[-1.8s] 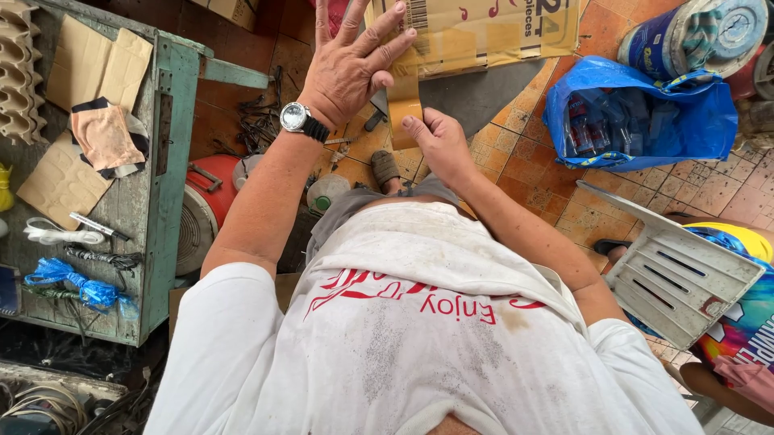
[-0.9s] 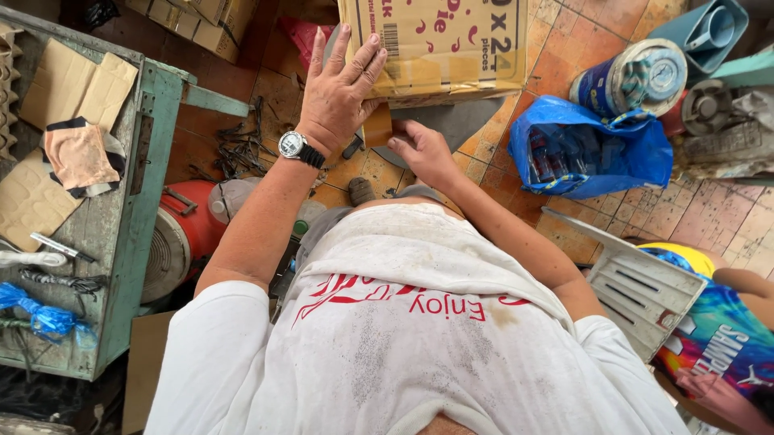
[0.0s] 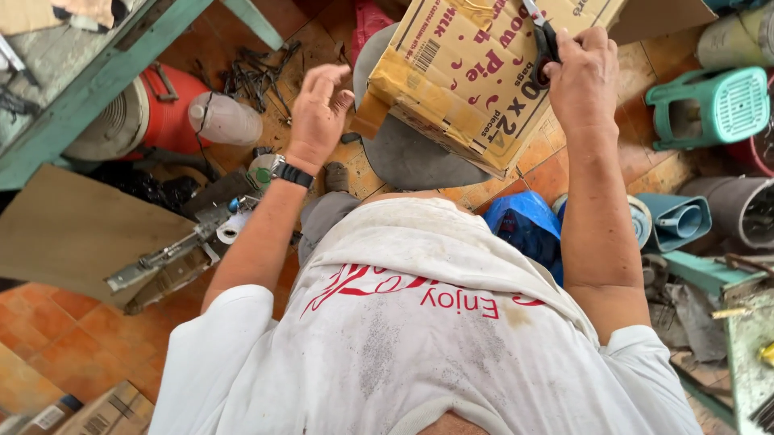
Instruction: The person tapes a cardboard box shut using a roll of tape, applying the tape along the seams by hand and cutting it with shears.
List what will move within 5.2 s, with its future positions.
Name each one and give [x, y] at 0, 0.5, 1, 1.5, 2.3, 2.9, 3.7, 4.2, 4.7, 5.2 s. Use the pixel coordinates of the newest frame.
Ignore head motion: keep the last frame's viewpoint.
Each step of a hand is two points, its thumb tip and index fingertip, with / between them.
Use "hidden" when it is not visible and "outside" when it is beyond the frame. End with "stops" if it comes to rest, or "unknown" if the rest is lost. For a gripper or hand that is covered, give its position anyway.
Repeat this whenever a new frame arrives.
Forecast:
roll of brown packing tape: [368, 116] [373, 117] [372, 115] [368, 115] [364, 113] [362, 116] [355, 149] [319, 168] [267, 129] [103, 16]
black and red handled shears: [543, 34] [557, 70] [380, 67] [348, 56] [400, 173] [401, 148] [394, 165] [497, 37] outside outside
left hand: [348, 91]/[349, 69] [370, 129]/[365, 108] [368, 128]/[364, 109] [364, 127]/[371, 113] [360, 114]/[367, 104] [361, 118]/[365, 105] [355, 152]/[356, 147] [316, 171]/[317, 165] [268, 139]/[273, 140] [97, 25]/[106, 34]
right hand: [552, 65]/[562, 33] [551, 78]/[552, 61] [386, 113]/[395, 47] [378, 86]/[362, 33] [402, 200]/[406, 158] [394, 167]/[401, 127] [400, 189]/[399, 150] [521, 70]/[516, 37] [532, 60]/[527, 45] [533, 189]/[540, 177]

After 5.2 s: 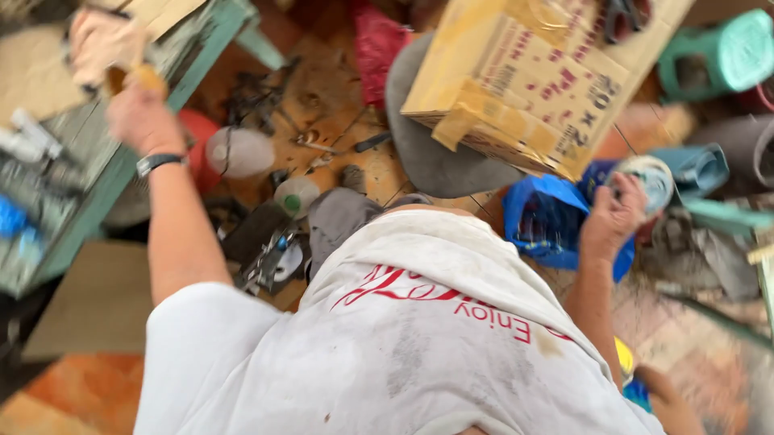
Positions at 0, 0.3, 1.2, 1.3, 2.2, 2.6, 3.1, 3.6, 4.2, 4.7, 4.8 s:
roll of brown packing tape: [135, 82] [126, 82] [119, 77] stops
printed Rainbow Pie cardboard box: [538, 70] [538, 70] [519, 97] [520, 99] [515, 99] [524, 104] [526, 99] stops
left hand: [131, 93]/[140, 100] [138, 87]/[144, 92] [426, 95]/[448, 67] [429, 91]/[448, 69] [433, 89]/[447, 65] [441, 99]/[448, 65] [417, 106]/[440, 63] [458, 88]/[488, 85] [440, 84]/[482, 70] [446, 83]/[478, 72] [447, 80]/[480, 71]
right hand: [609, 187]/[616, 175] [577, 211]/[585, 201] [447, 113]/[467, 78] [445, 108]/[466, 78] [441, 98]/[462, 74] [446, 97]/[464, 75] [511, 133]/[528, 117] [546, 166]/[569, 142] [510, 134]/[529, 113] [512, 109]/[514, 89] [513, 110]/[513, 89]

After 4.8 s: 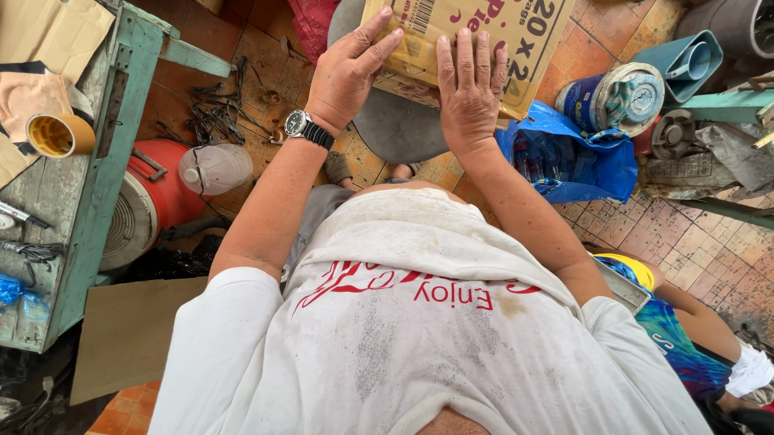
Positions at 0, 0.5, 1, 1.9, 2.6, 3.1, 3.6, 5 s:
roll of brown packing tape: [59, 135] [59, 135] [51, 131] [263, 97] [366, 138] [387, 154] [399, 158] [512, 132]
printed Rainbow Pie cardboard box: [466, 46] [486, 8] [470, 33] stops
left hand: [373, 50]/[399, 32] [353, 60]/[387, 30] [91, 143]/[44, 122] [253, 132]/[250, 134] [329, 161]/[339, 157] [371, 173]/[370, 159] [380, 178]/[375, 164] [514, 159]/[527, 153]
right hand: [452, 63]/[442, 41] [456, 85]/[435, 27] [428, 180]/[429, 157] [356, 177]/[350, 141] [362, 180]/[366, 168] [384, 182]/[390, 176] [392, 188]/[404, 187] [506, 170]/[515, 162]

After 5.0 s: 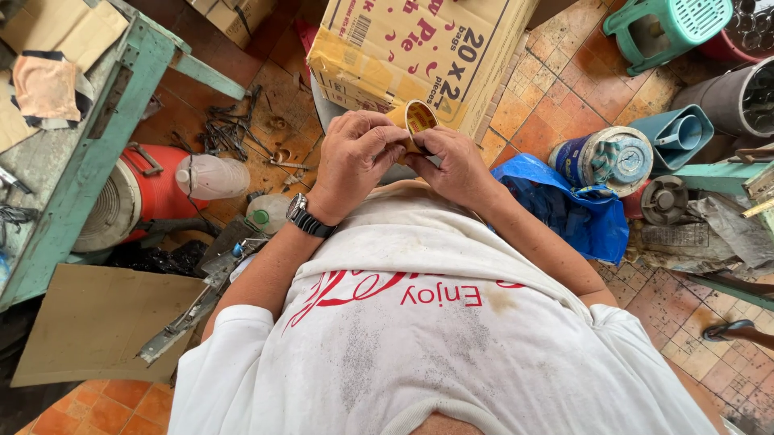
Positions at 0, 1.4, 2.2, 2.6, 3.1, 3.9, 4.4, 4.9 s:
roll of brown packing tape: [412, 124] [387, 130] [404, 141] [401, 139] [396, 142] [390, 146] [385, 152] [400, 144]
left hand: [403, 143]/[408, 134] [374, 138]/[372, 125] [350, 112]/[349, 117] [388, 133]/[386, 118] [381, 133]/[378, 135] [376, 128]/[371, 134] [364, 129]/[360, 135] [368, 132]/[361, 136]
right hand: [403, 158]/[409, 150] [380, 155]/[385, 150] [404, 166]/[413, 155] [400, 165]/[407, 155] [393, 171]/[401, 159] [386, 166]/[399, 161] [394, 170]/[406, 161] [394, 154]/[410, 150]

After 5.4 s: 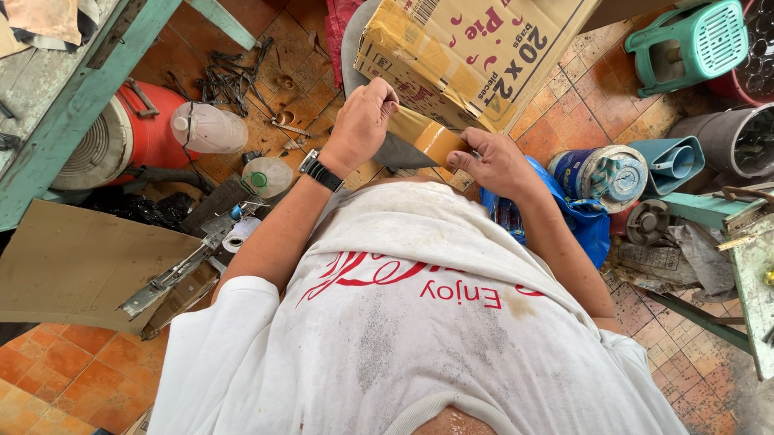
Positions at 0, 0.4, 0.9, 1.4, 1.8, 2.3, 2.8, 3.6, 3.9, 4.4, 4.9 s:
roll of brown packing tape: [447, 147] [441, 143] [433, 130] [428, 126] [430, 132] [456, 147] [484, 128] [472, 107] [469, 103] [469, 102] [467, 97]
left hand: [398, 101]/[393, 108] [402, 103]/[395, 107] [399, 97]/[397, 93] [388, 96]/[389, 87] [390, 101]/[389, 98] [392, 103]/[392, 100] [370, 59]/[375, 51] [369, 24]/[348, 7] [367, 24]/[347, 7] [369, 22]/[351, 8] [367, 25]/[353, 17]
right hand: [445, 155]/[453, 156] [442, 154]/[455, 156] [429, 147]/[444, 143] [418, 145]/[436, 139] [425, 150]/[442, 147] [454, 152]/[478, 157] [491, 128]/[497, 130] [471, 97]/[479, 106] [469, 96]/[479, 106] stops

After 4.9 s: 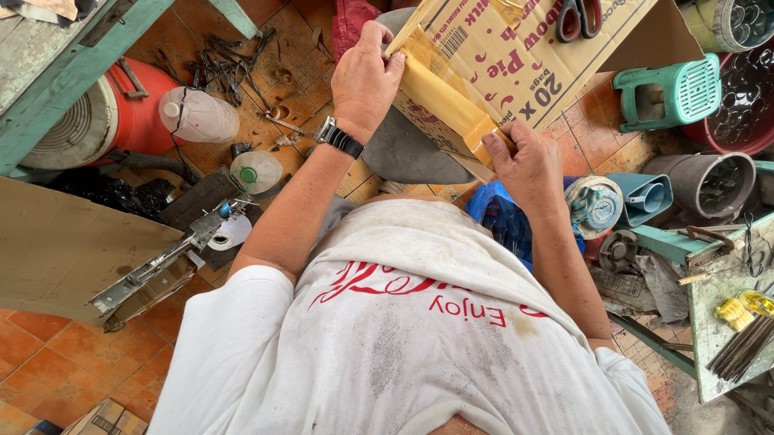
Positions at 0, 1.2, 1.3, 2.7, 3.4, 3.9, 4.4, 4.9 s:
roll of brown packing tape: [489, 139] [486, 144] [487, 145] [519, 173] [530, 201] [534, 194] [533, 183] [531, 180]
left hand: [398, 55]/[386, 47] [395, 69]/[410, 61] [396, 69]/[411, 59] [405, 78]/[433, 68] [399, 77]/[435, 66] [403, 81]/[437, 69] stops
right hand: [490, 134]/[497, 147] [488, 140]/[502, 155] [489, 141]/[505, 159] [512, 191]/[541, 163] [527, 218]/[527, 188] [534, 212]/[528, 178] [532, 200]/[529, 174] [529, 198]/[523, 161]

